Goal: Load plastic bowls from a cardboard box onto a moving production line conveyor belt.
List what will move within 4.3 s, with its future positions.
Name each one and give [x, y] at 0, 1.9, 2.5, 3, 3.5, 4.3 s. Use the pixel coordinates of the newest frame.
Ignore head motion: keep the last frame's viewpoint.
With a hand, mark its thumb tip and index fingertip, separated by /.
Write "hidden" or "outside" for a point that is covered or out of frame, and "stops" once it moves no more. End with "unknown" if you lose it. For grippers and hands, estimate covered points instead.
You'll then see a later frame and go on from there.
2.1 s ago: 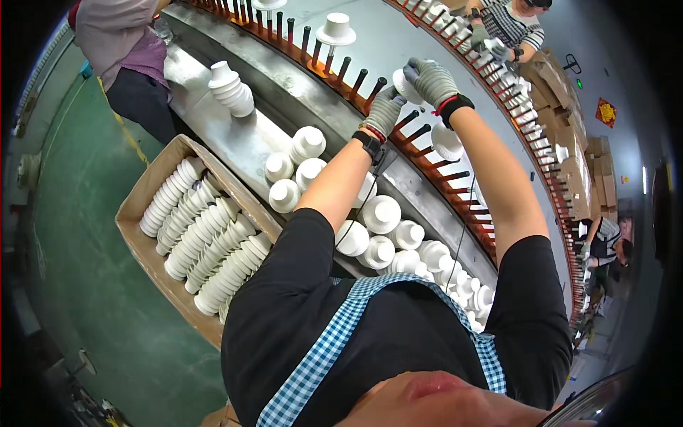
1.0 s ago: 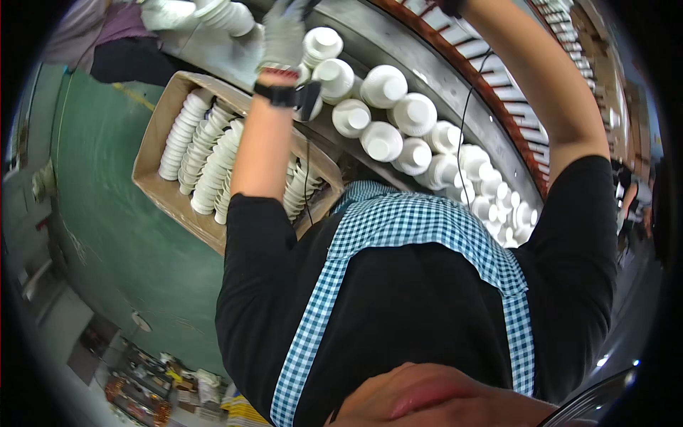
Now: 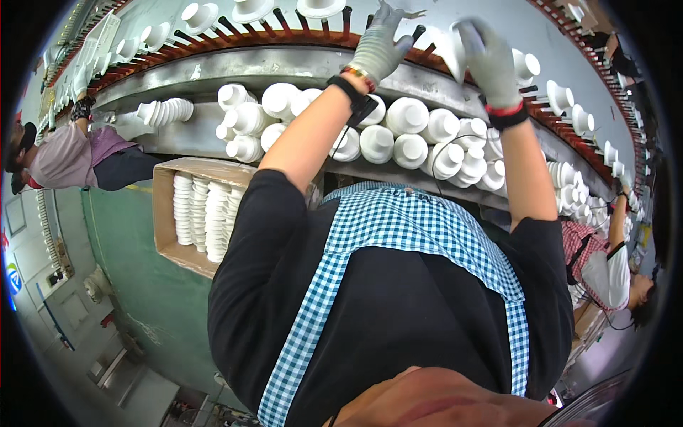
white plastic bowl: hidden [552, 120] [503, 62] [457, 46] [427, 36] [390, 19]
left hand: [407, 39]/[400, 20] [472, 100]/[478, 93] [509, 85]/[507, 78] [469, 57]/[461, 49] [359, 83]/[355, 74] [305, 94]/[307, 98]
right hand: [462, 32]/[459, 25] [563, 114]/[564, 106] [509, 42]/[508, 39] [472, 35]/[476, 37] [420, 31]/[424, 11] [323, 94]/[333, 88]

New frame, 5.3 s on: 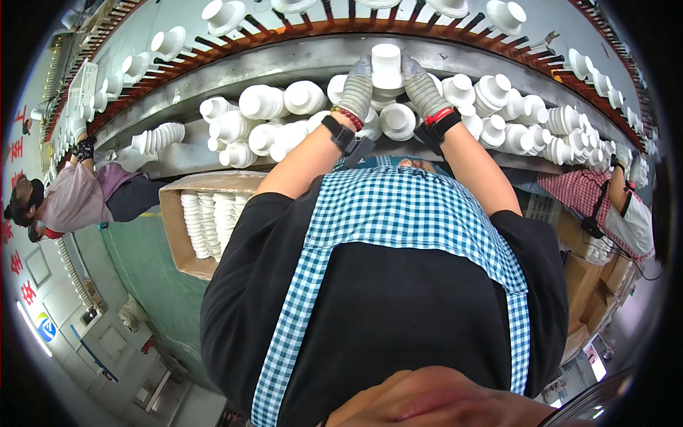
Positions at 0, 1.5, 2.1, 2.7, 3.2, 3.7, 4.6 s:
white plastic bowl: hidden hidden [399, 83] [406, 76] [563, 53] [519, 19] [455, 6]
left hand: [368, 58]/[377, 58] [447, 11]/[441, 4] [358, 29]/[356, 22] [379, 62]/[380, 62] [516, 70]/[514, 57] [520, 49]/[514, 35] [453, 20]/[447, 16]
right hand: [403, 62]/[396, 57] outside outside [414, 73]/[418, 57] [572, 48]/[571, 40] outside outside

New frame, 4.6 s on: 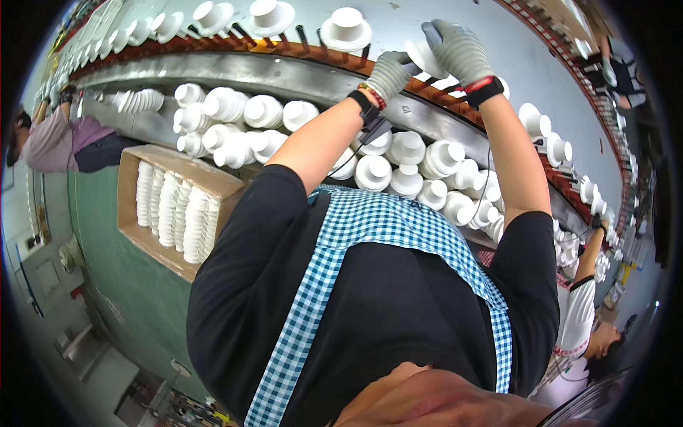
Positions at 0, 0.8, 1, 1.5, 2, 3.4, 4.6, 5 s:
white plastic bowl: [428, 57] [371, 17] [356, 13] outside outside hidden hidden hidden
stack of white plastic bowls: [190, 96] [190, 96] [190, 96] [190, 96] [212, 80] [315, 102] [320, 134] [279, 106]
left hand: [424, 69]/[422, 64] [178, 72]/[182, 63] [168, 75]/[171, 68] [181, 103]/[184, 106] [196, 68]/[208, 77] [317, 83]/[324, 87] [315, 127]/[320, 117] [259, 40]/[247, 31]
right hand: [427, 29]/[433, 30] outside outside [213, 47]/[218, 33] [195, 63]/[213, 74] [318, 69]/[323, 75] [319, 136]/[338, 118] [368, 104]/[367, 100]

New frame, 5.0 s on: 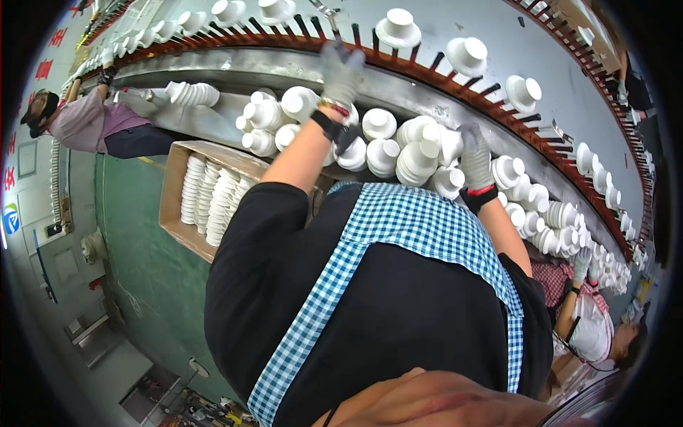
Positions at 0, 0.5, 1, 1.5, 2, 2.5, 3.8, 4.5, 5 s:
white plastic bowl: [449, 144] outside [269, 5] hidden hidden hidden hidden hidden hidden
short stack of white plastic bowls: hidden hidden hidden hidden [412, 171] [437, 110] outside [220, 12] [198, 11]
left hand: [361, 56]/[343, 44] [309, 11]/[310, 6] [278, 8]/[272, 6] [246, 67]/[246, 57] [362, 74]/[370, 68] [385, 56]/[376, 34] [277, 7]/[282, 5] [219, 25]/[215, 19] [197, 27]/[192, 19]
right hand: [464, 134]/[460, 130] outside outside [304, 44]/[314, 30] [419, 172]/[427, 152] [460, 112]/[462, 91] outside [199, 6]/outside [180, 6]/outside

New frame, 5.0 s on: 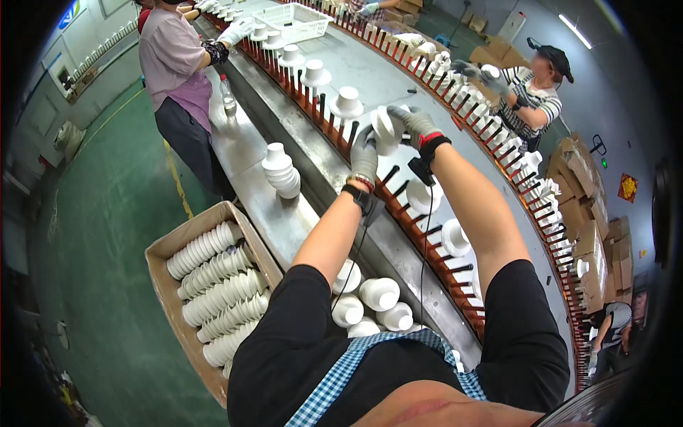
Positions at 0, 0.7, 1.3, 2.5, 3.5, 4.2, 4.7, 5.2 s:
short stack of white plastic bowls: [387, 128] [444, 188] [485, 243] [407, 179] [524, 280] [471, 254] [451, 234] [468, 247]
white plastic bowl: hidden hidden hidden hidden [348, 250] [348, 250] [340, 245] [333, 242]
left hand: [371, 139]/[374, 125] [491, 264]/[495, 263] [466, 264]/[466, 258] [398, 184]/[402, 178] [488, 309]/[498, 294] [458, 264]/[461, 250] [404, 212]/[405, 213] [338, 249]/[329, 226]
right hand: [387, 109]/[395, 112] [611, 223]/[590, 206] [500, 223]/[498, 223] [403, 162]/[407, 160] [528, 269]/[531, 262] [480, 247]/[485, 242] [462, 234]/[470, 226] [472, 307]/[478, 290]

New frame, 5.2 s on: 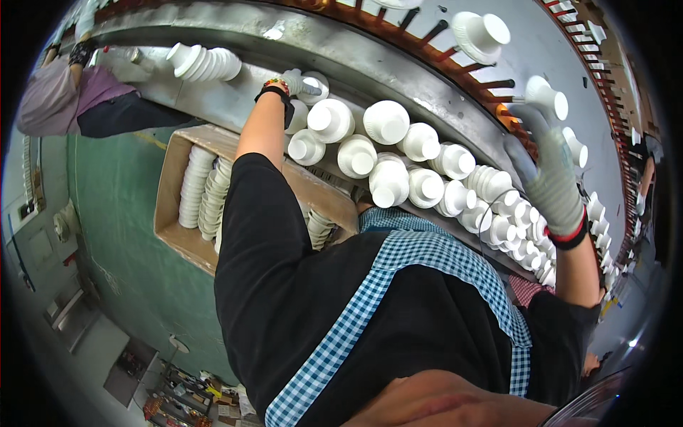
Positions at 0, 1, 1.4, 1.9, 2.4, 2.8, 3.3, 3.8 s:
white plastic bowl: [312, 88] [435, 99] [501, 160] [479, 113] [448, 85] [425, 91] [607, 160] [557, 117]
white plastic bowl: hidden hidden hidden [495, 43] [433, 22] outside stops
left hand: [319, 94]/[298, 74] [449, 116]/[428, 84] [493, 113]/[508, 132] [503, 90]/[503, 78] [438, 36]/[430, 22] [400, 49]/[405, 43] [560, 170]/[563, 152] [543, 134]/[540, 127]
right hand: [515, 138]/[518, 108] [481, 188]/[500, 145] [529, 179]/[535, 166] [521, 27]/[515, 24] [447, 4]/outside [423, 43]/[429, 7] [621, 158]/[623, 148] [569, 101]/[565, 92]

